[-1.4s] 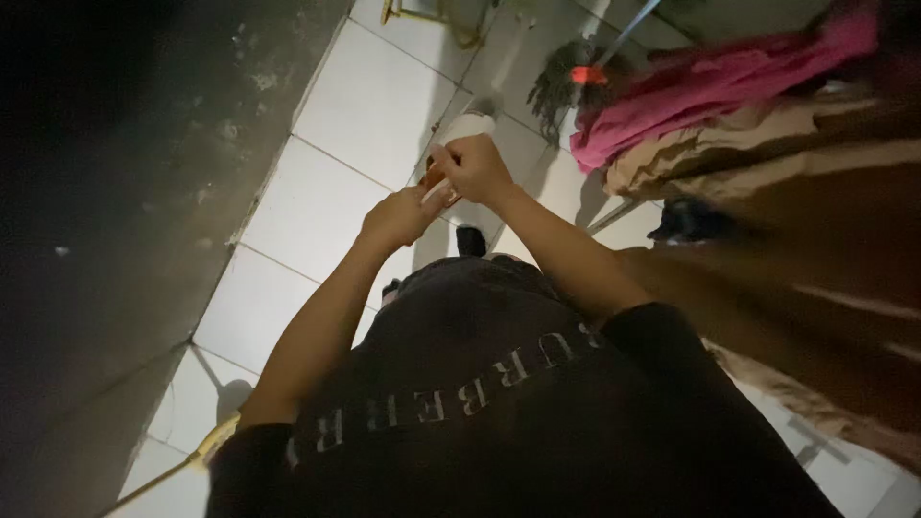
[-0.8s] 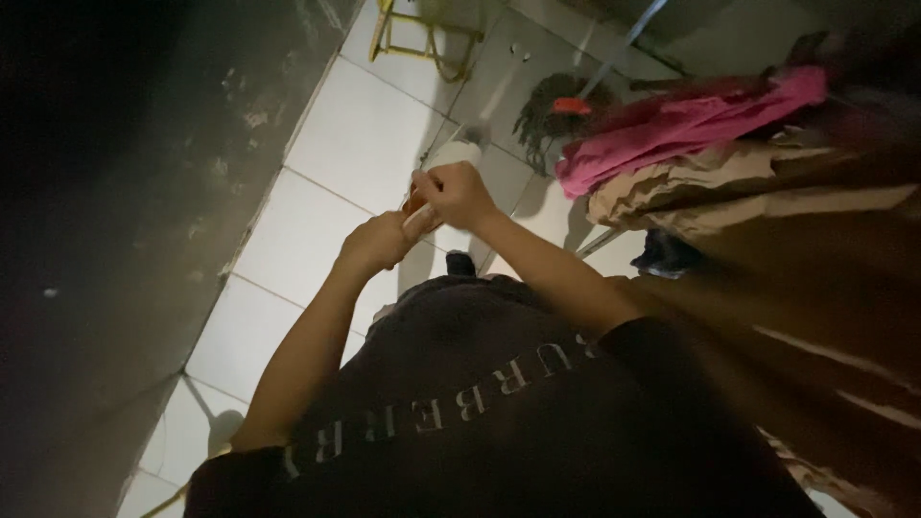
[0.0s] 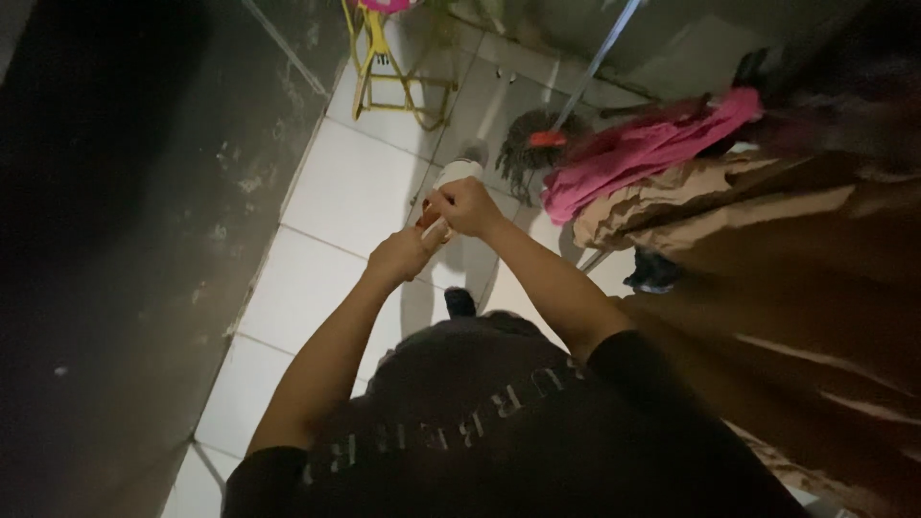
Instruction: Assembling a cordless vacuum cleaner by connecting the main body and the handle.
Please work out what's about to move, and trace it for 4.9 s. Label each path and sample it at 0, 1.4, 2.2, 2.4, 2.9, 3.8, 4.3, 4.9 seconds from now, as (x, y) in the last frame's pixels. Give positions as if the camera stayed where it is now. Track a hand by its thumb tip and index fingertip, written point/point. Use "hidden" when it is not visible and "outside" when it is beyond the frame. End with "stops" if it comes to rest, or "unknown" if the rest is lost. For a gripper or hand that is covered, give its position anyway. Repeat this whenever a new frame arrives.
white cordless stick vacuum: (458, 176) (369, 299) (288, 321) (298, 295) (306, 262) (345, 265) (321, 304) (322, 284)
left hand: (448, 223)/(425, 253) (341, 353)/(327, 366) (264, 382)/(254, 399) (287, 357)/(270, 379) (301, 330)/(290, 355) (352, 326)/(349, 348) (336, 370)/(332, 394) (348, 334)/(353, 354)
right hand: (427, 193)/(440, 207) (322, 325)/(331, 334) (258, 352)/(274, 358) (269, 332)/(273, 344) (285, 303)/(296, 311) (323, 308)/(341, 310) (310, 351)/(332, 351) (323, 317)/(334, 320)

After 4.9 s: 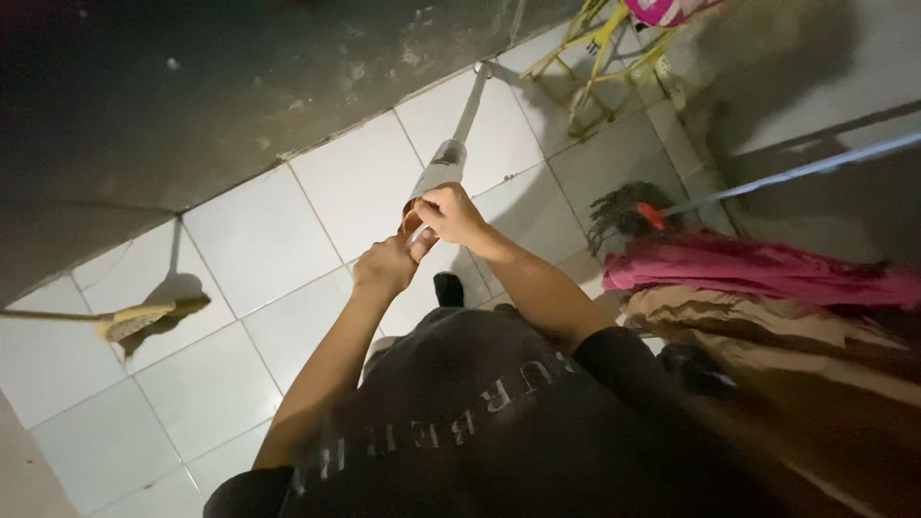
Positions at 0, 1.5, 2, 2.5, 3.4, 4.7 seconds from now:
white cordless stick vacuum: (439, 176) (383, 247) (371, 247) (303, 405) (378, 292) (355, 353)
left hand: (433, 231)/(409, 253) (384, 308)/(377, 295) (367, 309)/(358, 287) (283, 478)/(291, 471) (373, 345)/(391, 342) (352, 418)/(350, 390)
right hand: (416, 203)/(420, 213) (361, 277)/(366, 283) (344, 278)/(349, 284) (264, 436)/(281, 439) (390, 302)/(403, 289) (365, 355)/(376, 347)

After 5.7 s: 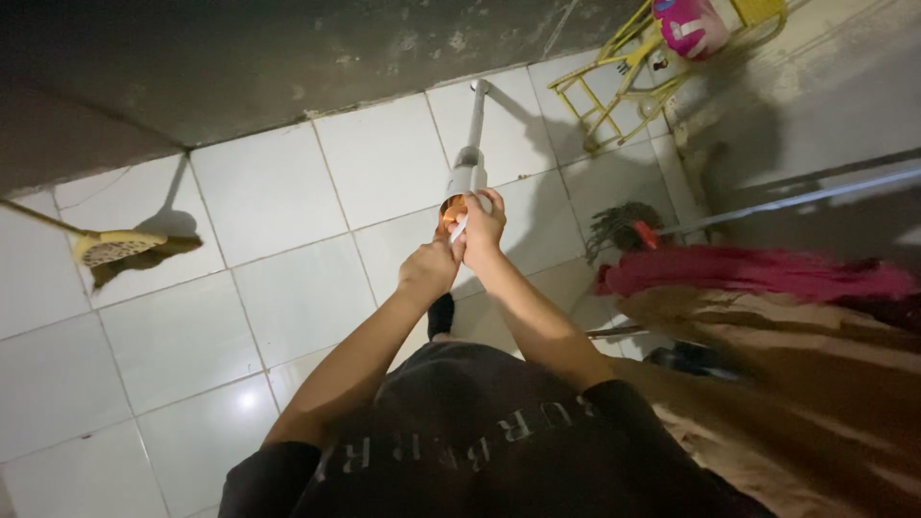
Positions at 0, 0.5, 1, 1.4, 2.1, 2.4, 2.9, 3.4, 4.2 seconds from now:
white cordless stick vacuum: (465, 181) (387, 295) (393, 264) (406, 216) (347, 324) (345, 331) (373, 255) (352, 284) (341, 277)
left hand: (463, 235)/(441, 244) (387, 362)/(368, 355) (396, 328)/(378, 333) (408, 280)/(393, 292) (350, 392)/(336, 391) (356, 395)/(342, 394) (385, 318)/(374, 327) (362, 347)/(350, 353) (356, 338)/(353, 357)
right hand: (467, 192)/(479, 189) (391, 312)/(405, 301) (398, 281)/(410, 272) (410, 235)/(422, 227) (350, 340)/(365, 327) (354, 343)/(365, 334) (383, 269)/(393, 259) (359, 299)/(369, 287) (355, 286)/(364, 277)

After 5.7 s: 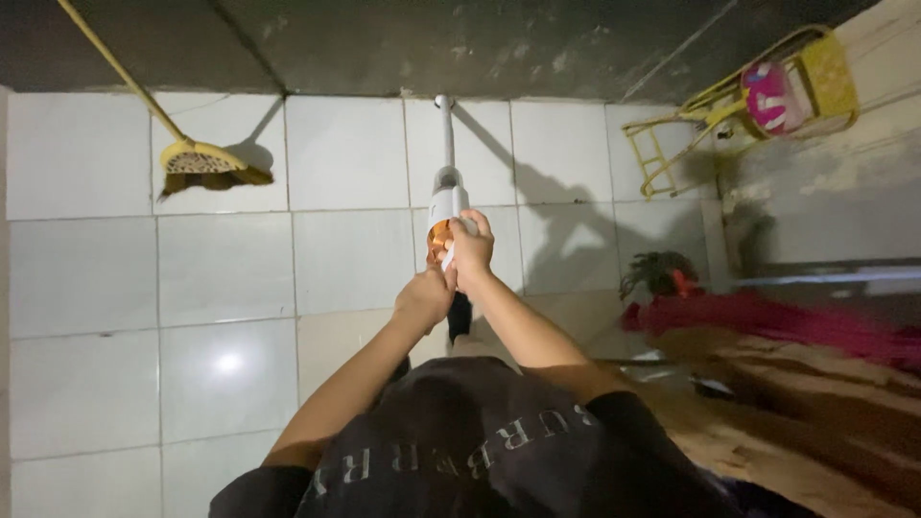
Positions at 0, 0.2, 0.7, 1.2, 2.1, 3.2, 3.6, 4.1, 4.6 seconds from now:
white cordless stick vacuum: (448, 204) (447, 203) (399, 280) (408, 224) (392, 292) (394, 243) (381, 282) (384, 214) (404, 242)
left hand: (453, 262)/(438, 282) (452, 259)/(438, 278) (406, 343)/(393, 349) (415, 281)/(399, 286) (403, 357)/(389, 368) (404, 304)/(378, 292) (394, 342)/(380, 349) (397, 274)/(376, 267) (419, 300)/(412, 312)
right hand: (452, 218)/(461, 213) (450, 217)/(462, 210) (406, 291)/(418, 281) (413, 237)/(423, 229) (397, 305)/(410, 293) (398, 259)/(409, 247) (385, 297)/(395, 283) (388, 229)/(397, 218) (412, 251)/(424, 242)

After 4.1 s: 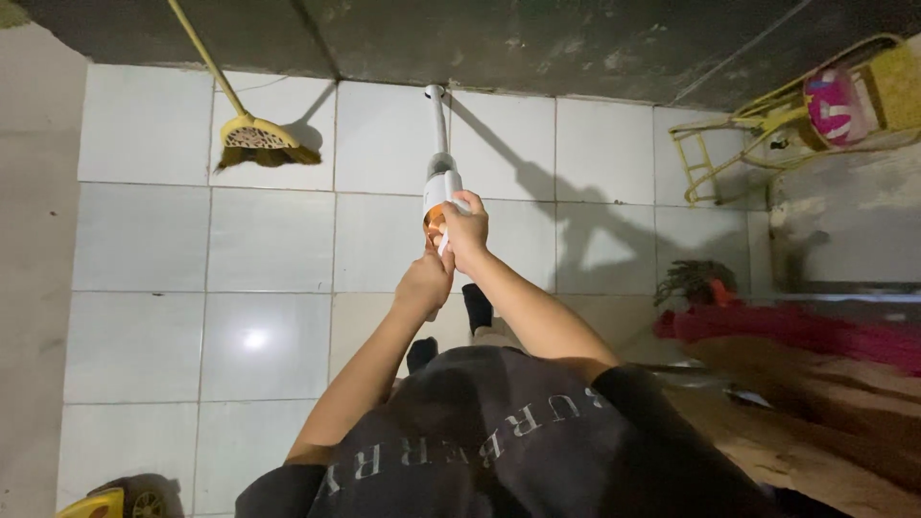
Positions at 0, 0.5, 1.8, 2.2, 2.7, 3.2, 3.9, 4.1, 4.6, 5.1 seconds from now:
white cordless stick vacuum: (442, 189) (461, 215) (444, 233) (453, 195) (419, 235) (416, 221) (422, 190) (420, 196) (369, 150) (237, 117)
left hand: (450, 246)/(428, 240) (472, 272)/(461, 285) (449, 291)/(434, 309) (459, 249)/(444, 267) (427, 294)/(415, 310) (426, 280)/(413, 292) (432, 241)/(419, 278) (421, 256)/(415, 287) (368, 204)/(365, 241) (212, 176)/(212, 207)
right hand: (444, 203)/(453, 194) (467, 225)/(479, 218) (448, 244)/(459, 238) (458, 207)/(467, 201) (423, 248)/(437, 238) (421, 233)/(431, 224) (428, 202)/(431, 195) (403, 222)/(410, 240) (349, 174)/(358, 184) (194, 136)/(211, 152)

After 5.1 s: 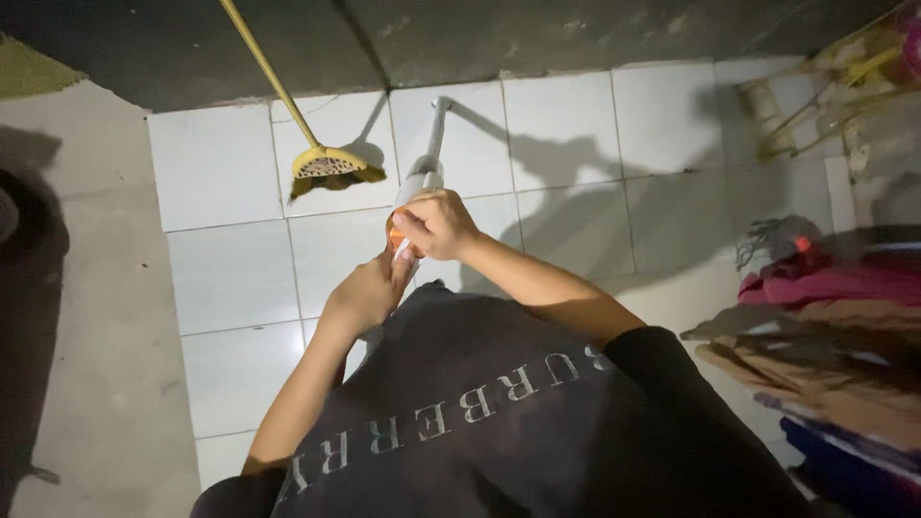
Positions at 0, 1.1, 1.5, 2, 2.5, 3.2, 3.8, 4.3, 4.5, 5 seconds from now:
white cordless stick vacuum: (420, 187) (436, 164) (501, 180) (580, 176) (694, 177) (719, 181) (782, 86) (849, 42) (856, 49) (868, 67)
left hand: (410, 250)/(396, 273) (397, 213)/(403, 235) (453, 214)/(442, 246) (539, 222)/(525, 241) (650, 211)/(627, 235) (702, 202)/(672, 233) (745, 110)/(708, 143) (807, 45)/(767, 72) (813, 57)/(777, 83) (820, 55)/(784, 82)
right hand: (394, 217)/(400, 225) (381, 185)/(405, 209) (445, 184)/(453, 218) (533, 188)/(536, 211) (656, 176)/(641, 201) (690, 175)/(676, 208) (769, 74)/(759, 103) (819, 9)/(795, 47) (835, 21)/(803, 51) (860, 14)/(817, 58)

